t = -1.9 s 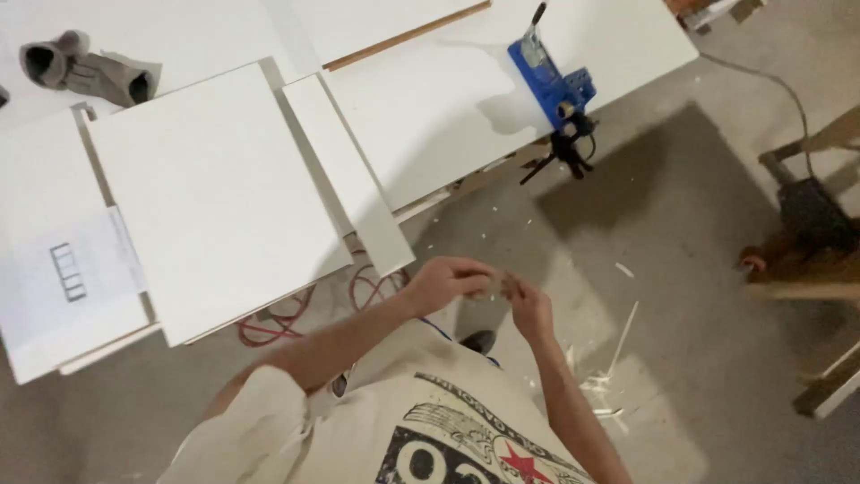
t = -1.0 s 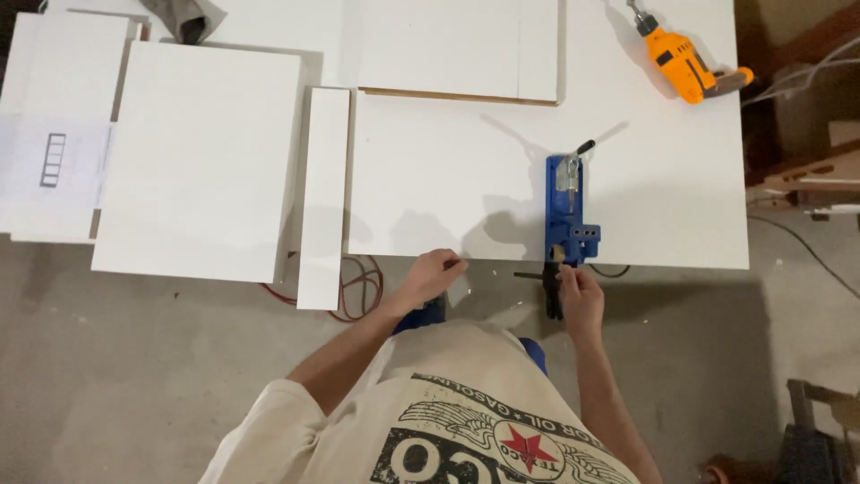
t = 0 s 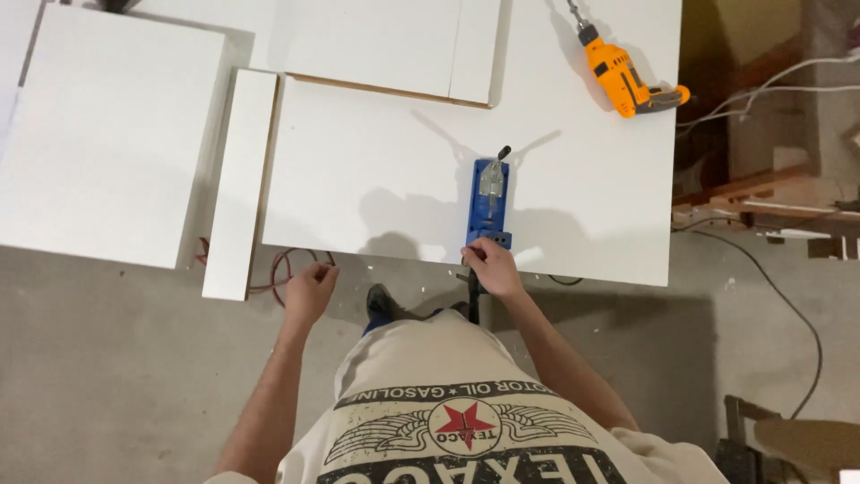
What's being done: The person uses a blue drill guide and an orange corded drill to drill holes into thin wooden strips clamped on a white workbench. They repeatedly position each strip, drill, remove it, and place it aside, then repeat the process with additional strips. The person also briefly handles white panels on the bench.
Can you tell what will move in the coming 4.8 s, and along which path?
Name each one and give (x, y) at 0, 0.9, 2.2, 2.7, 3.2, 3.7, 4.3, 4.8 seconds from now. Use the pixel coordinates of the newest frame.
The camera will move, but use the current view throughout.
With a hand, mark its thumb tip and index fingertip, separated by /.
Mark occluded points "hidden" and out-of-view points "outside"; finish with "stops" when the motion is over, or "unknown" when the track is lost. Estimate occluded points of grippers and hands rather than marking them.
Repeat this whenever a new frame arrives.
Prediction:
narrow white wooden strip: (476, 48) (476, 48) (514, 79) (466, 173) (474, 259) (479, 246) (431, 200) (429, 215)
left hand: (339, 271)/(334, 274) (378, 249)/(348, 218) (476, 159)/(458, 141) (459, 208)/(478, 235) (414, 304)/(444, 312) (482, 263)/(460, 242) (447, 214)/(445, 197) (444, 226)/(441, 212)
right hand: (462, 251)/(467, 252) (487, 83)/(501, 92) (517, 196)/(517, 187) (508, 257)/(498, 258) (530, 251)/(533, 232) (497, 224)/(510, 222) (591, 222)/(576, 228) (565, 221)/(552, 231)

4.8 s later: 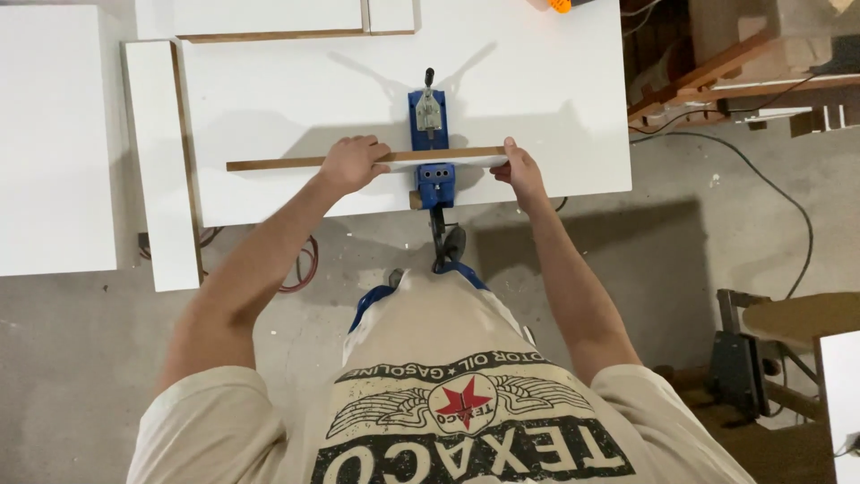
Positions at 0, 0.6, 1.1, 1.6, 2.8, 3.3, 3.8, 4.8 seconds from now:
narrow white wooden strip: (370, 161) (360, 167) (326, 172) (329, 168) stops
orange corded drill: (562, 5) (562, 5) (562, 5) (562, 5) (562, 5) (562, 5) outside (609, 245)
left hand: (388, 169)/(383, 156) (439, 155)/(430, 164) (431, 162)/(419, 164) (441, 162)/(433, 163) (431, 162)/(419, 164) (445, 159)/(442, 154) (455, 180)/(449, 160) (578, 248)/(569, 223)
right hand: (509, 137)/(502, 153) (494, 144)/(490, 156) (451, 147)/(455, 159) (464, 143)/(461, 159) (429, 124)/(420, 119) (487, 121)/(492, 114) outside (584, 260)/(610, 242)

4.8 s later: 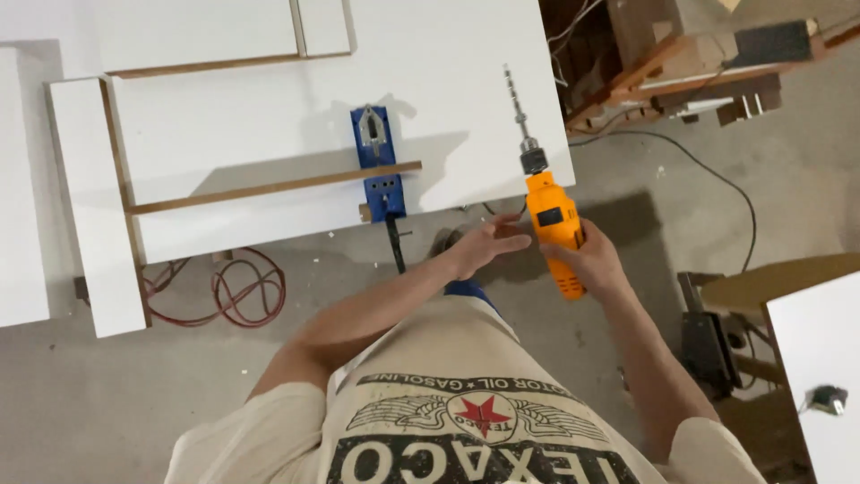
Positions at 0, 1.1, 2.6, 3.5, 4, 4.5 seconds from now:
orange corded drill: (555, 229) (460, 279) (403, 220) (414, 206) (421, 200) (410, 200)
left hand: (531, 238)/(521, 217) (411, 238)/(466, 250) (401, 161)/(391, 162) stops
right hand: (538, 249)/(562, 231) (518, 297)/(542, 279) (464, 241)/(502, 248) (472, 236)/(505, 227) (476, 231)/(502, 220) (461, 231)/(487, 219)

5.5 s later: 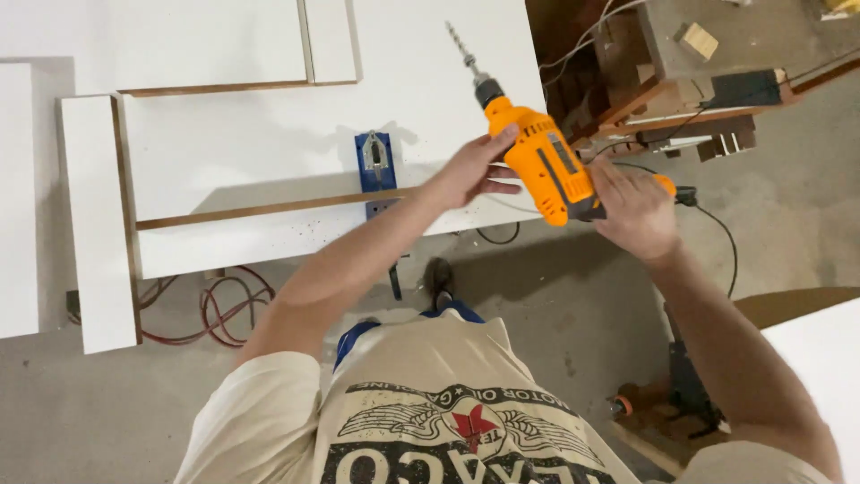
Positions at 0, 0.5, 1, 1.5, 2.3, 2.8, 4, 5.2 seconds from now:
narrow white wooden strip: (282, 208) (282, 208) (282, 208) (282, 208) (295, 212) (290, 210) (427, 193) (457, 190)
orange corded drill: (544, 161) (515, 95) (472, 61) (472, 75) stops
left hand: (522, 123)/(515, 140) (536, 76)/(503, 87) (349, 159)/(329, 157) (172, 261)/(140, 236) (174, 238)/(173, 223) (179, 235)/(175, 223) (319, 198)/(313, 204) (364, 193)/(352, 209)
right hand: (603, 195)/(592, 168) (507, 123)/(518, 102) (463, 82)/(486, 60) (442, 83)/(459, 44) (377, 157)/(374, 146) (412, 199)/(402, 191) (529, 184)/(522, 173) (549, 194)/(545, 173)

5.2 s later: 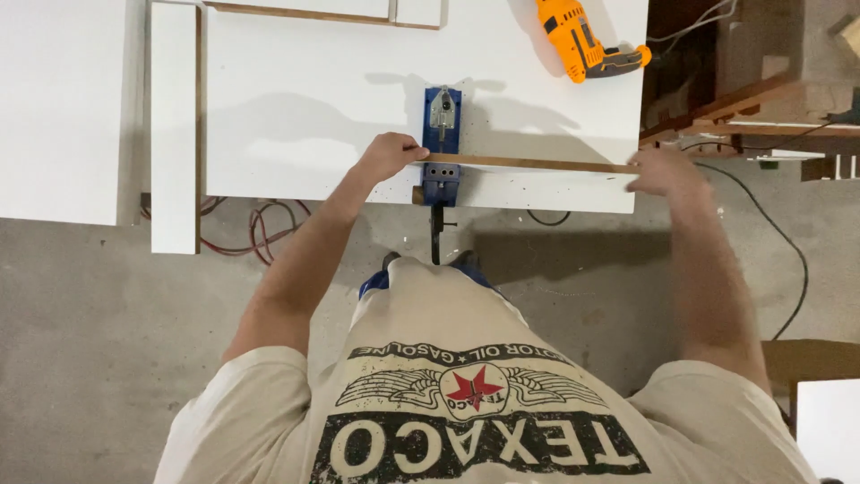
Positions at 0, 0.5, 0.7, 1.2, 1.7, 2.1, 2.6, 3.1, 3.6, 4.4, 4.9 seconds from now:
orange corded drill: (570, 36) (570, 36) (570, 36) (570, 36) (570, 36) (570, 36) (570, 36) (570, 36) (569, 26) (699, 276) (518, 313)
left hand: (428, 151)/(413, 165) (429, 152)/(423, 153) (429, 151)/(423, 153) (428, 150)/(422, 152) (427, 150)/(427, 151) (425, 147)/(425, 150) (438, 152)/(426, 153) (441, 154)/(426, 147) (439, 150)/(418, 137) (558, 266)/(557, 262) (479, 268)/(519, 281)
right hand: (627, 191)/(629, 166) (449, 157)/(450, 154) (450, 155)/(451, 153) (451, 157)/(447, 152) (448, 157)/(445, 152) (447, 158)/(442, 148) (453, 108)/(455, 103) (447, 118)/(448, 116) (552, 47)/(588, 9) (681, 279)/(690, 272) (518, 413)/(563, 354)

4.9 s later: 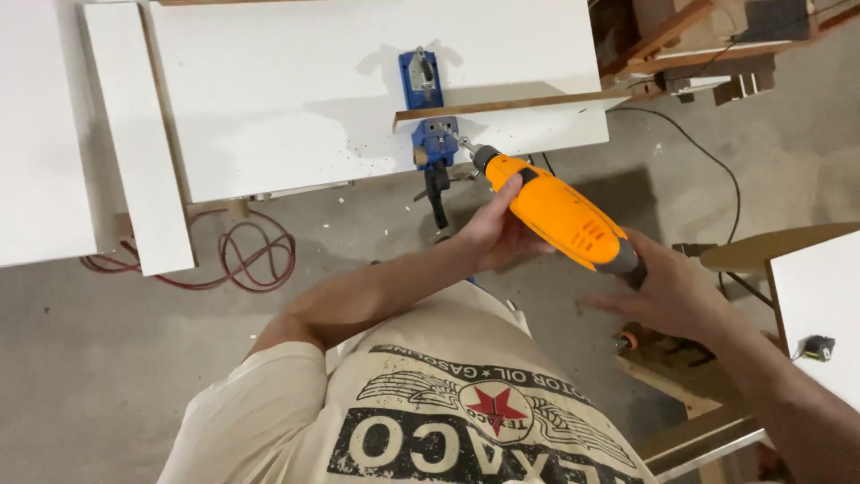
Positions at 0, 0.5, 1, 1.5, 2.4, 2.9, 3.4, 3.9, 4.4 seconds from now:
orange corded drill: (562, 215) (524, 189) (512, 174) (497, 138) (497, 132) (488, 135) (479, 133) (484, 125) (611, 157)
left hand: (519, 179)/(553, 190) (473, 150)/(523, 168) (461, 137)/(511, 155) (438, 105)/(435, 152) (439, 118)/(430, 117) (439, 121)/(433, 123) (437, 125)/(432, 127) (435, 118)/(427, 122) (540, 104)/(575, 151)
right hand: (590, 300)/(611, 242) (562, 241)/(586, 234) (556, 224)/(584, 217) (550, 187)/(572, 173) (549, 182)/(571, 180) (535, 188)/(565, 183) (527, 185)/(551, 178) (540, 175)/(556, 170) (670, 222)/(677, 187)

